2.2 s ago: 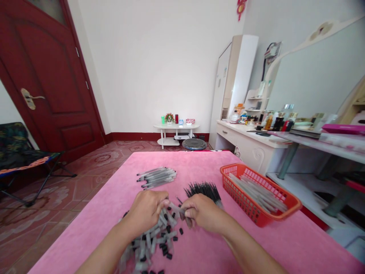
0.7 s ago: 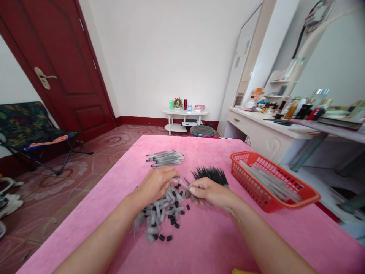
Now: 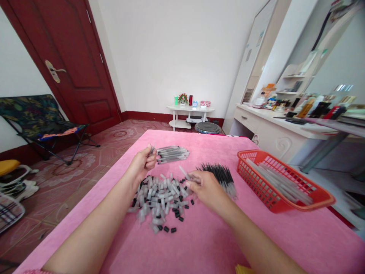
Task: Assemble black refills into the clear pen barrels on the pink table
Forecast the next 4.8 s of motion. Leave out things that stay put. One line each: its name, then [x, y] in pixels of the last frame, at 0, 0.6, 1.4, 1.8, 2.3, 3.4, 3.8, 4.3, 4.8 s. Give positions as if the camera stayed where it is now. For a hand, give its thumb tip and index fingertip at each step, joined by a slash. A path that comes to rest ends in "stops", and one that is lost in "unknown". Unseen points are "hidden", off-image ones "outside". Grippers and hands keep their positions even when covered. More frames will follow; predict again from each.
clear pen barrel: [186, 175] [246, 146] hidden hidden hidden hidden hidden hidden hidden
clear pen barrel: hidden hidden hidden hidden [163, 161] [182, 163] [181, 164] [180, 165] [191, 169]
left hand: [153, 144]/[154, 154] [166, 153]/[168, 159] [188, 168]/[191, 165] [178, 161]/[181, 159] [159, 166]/[164, 161] [186, 169]/[192, 160] [188, 169]/[188, 168] [190, 171]/[188, 169] [180, 173]/[187, 174]
right hand: [189, 184]/[187, 185] [245, 154]/[242, 153] [201, 174]/[194, 164] [193, 186]/[189, 183] [191, 191]/[186, 189] [191, 177]/[189, 186] [190, 182]/[187, 190] [188, 185]/[188, 191] [205, 162]/[205, 173]

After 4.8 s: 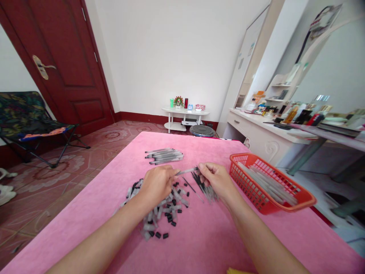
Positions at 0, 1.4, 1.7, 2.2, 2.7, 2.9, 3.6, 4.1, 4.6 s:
clear pen barrel: [185, 172] [185, 173] [186, 173] [184, 173] [182, 174] [182, 175] [182, 175] [182, 175] [160, 160]
left hand: [174, 177]/[180, 177] [166, 173]/[180, 169] [166, 173]/[180, 170] [166, 172]/[177, 170] [166, 173]/[176, 173] [166, 173]/[177, 172] [166, 174]/[177, 174] [166, 174]/[178, 173] [164, 158]/[164, 157]
right hand: [199, 165]/[199, 176] [196, 174]/[197, 178] [195, 172]/[196, 182] [194, 173]/[194, 182] [191, 178]/[193, 179] [193, 173]/[193, 183] [190, 179]/[191, 179] [191, 175]/[191, 182] [186, 189]/[184, 187]

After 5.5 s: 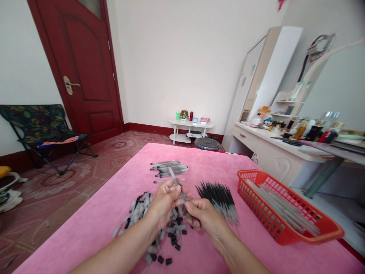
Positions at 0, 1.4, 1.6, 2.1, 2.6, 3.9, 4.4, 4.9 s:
clear pen barrel: [177, 185] [180, 187] [185, 194] [180, 186] [170, 177] hidden hidden hidden
clear pen barrel: [165, 181] [165, 181] [165, 181] [165, 181] [165, 181] [165, 181] [163, 179] [158, 177]
left hand: [186, 187]/[182, 184] [172, 184]/[181, 184] [177, 190]/[186, 192] [186, 181]/[187, 179] [173, 173]/[173, 174] [137, 176]/[137, 183] [143, 179]/[141, 188] [146, 176]/[149, 174]
right hand: [185, 201]/[186, 216] [198, 199]/[194, 190] [190, 204]/[188, 201] [187, 209]/[185, 211] [219, 199]/[223, 201] unknown

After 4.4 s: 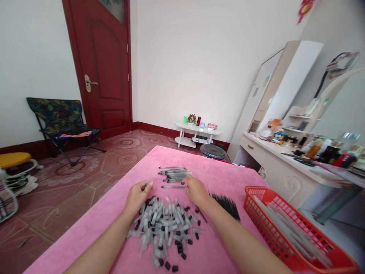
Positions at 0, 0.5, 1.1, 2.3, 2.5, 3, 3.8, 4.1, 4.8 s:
clear pen barrel: [174, 186] [170, 185] [176, 192] [181, 192] [181, 194] [181, 194] [184, 195] [187, 194] [211, 183]
black pen refill: hidden hidden hidden hidden hidden hidden hidden [172, 204] [183, 192]
left hand: [153, 183]/[150, 191] [158, 182]/[160, 180] [164, 187]/[163, 190] [167, 191]/[167, 196] [165, 190]/[161, 203] [165, 190]/[161, 203] [165, 186]/[168, 195] [169, 188]/[161, 201] [173, 191]/[172, 204]
right hand: [189, 188]/[183, 185] [178, 196]/[176, 195] [187, 201]/[187, 207] [192, 197]/[192, 204] [191, 197]/[190, 202] [191, 195]/[186, 195] [196, 198]/[195, 204] [200, 197]/[200, 202] [192, 184]/[188, 185]

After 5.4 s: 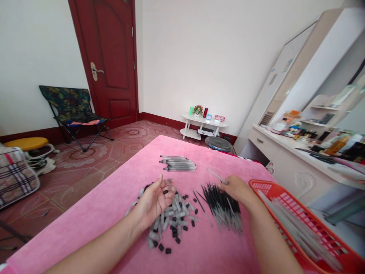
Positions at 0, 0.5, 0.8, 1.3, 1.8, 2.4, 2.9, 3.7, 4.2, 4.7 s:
clear pen barrel: [217, 177] [200, 176] [181, 181] [170, 181] [165, 179] [162, 178] [165, 179] [170, 176] [221, 169] [298, 218]
left hand: [165, 176]/[173, 182] [160, 172]/[175, 171] [176, 187]/[181, 176] [172, 185]/[179, 180] [172, 185]/[174, 182] [172, 186]/[172, 186] [171, 189]/[174, 186] [172, 185]/[173, 192] [154, 173]/[152, 182] [156, 174]/[151, 183]
right hand: [219, 183]/[224, 190] [203, 186]/[206, 189] [180, 192]/[180, 193] [177, 184]/[173, 190] [174, 189]/[172, 197] [171, 194]/[168, 196] [168, 191]/[170, 204] [173, 188]/[178, 171] [231, 165]/[229, 161] [304, 215]/[299, 210]

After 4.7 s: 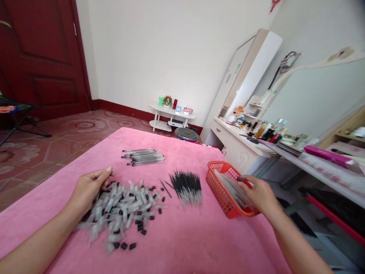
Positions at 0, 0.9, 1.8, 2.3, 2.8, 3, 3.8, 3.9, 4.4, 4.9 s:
clear pen barrel: hidden hidden [145, 165] [146, 166] [145, 168] [139, 167] [134, 173] stops
left hand: [114, 171]/[109, 183] [113, 171]/[111, 183] [113, 169]/[111, 183] [114, 170]/[111, 183] [115, 171]/[118, 170] [118, 174]/[122, 167] [115, 170]/[109, 187] [114, 169]/[112, 185] [113, 172]/[113, 188] [116, 172]/[112, 192]
right hand: [240, 180]/[237, 178] [226, 187]/[222, 178] [159, 164]/[155, 162] [159, 170]/[157, 168] [158, 168]/[154, 168] [156, 166]/[152, 168] [149, 170]/[145, 169] stops

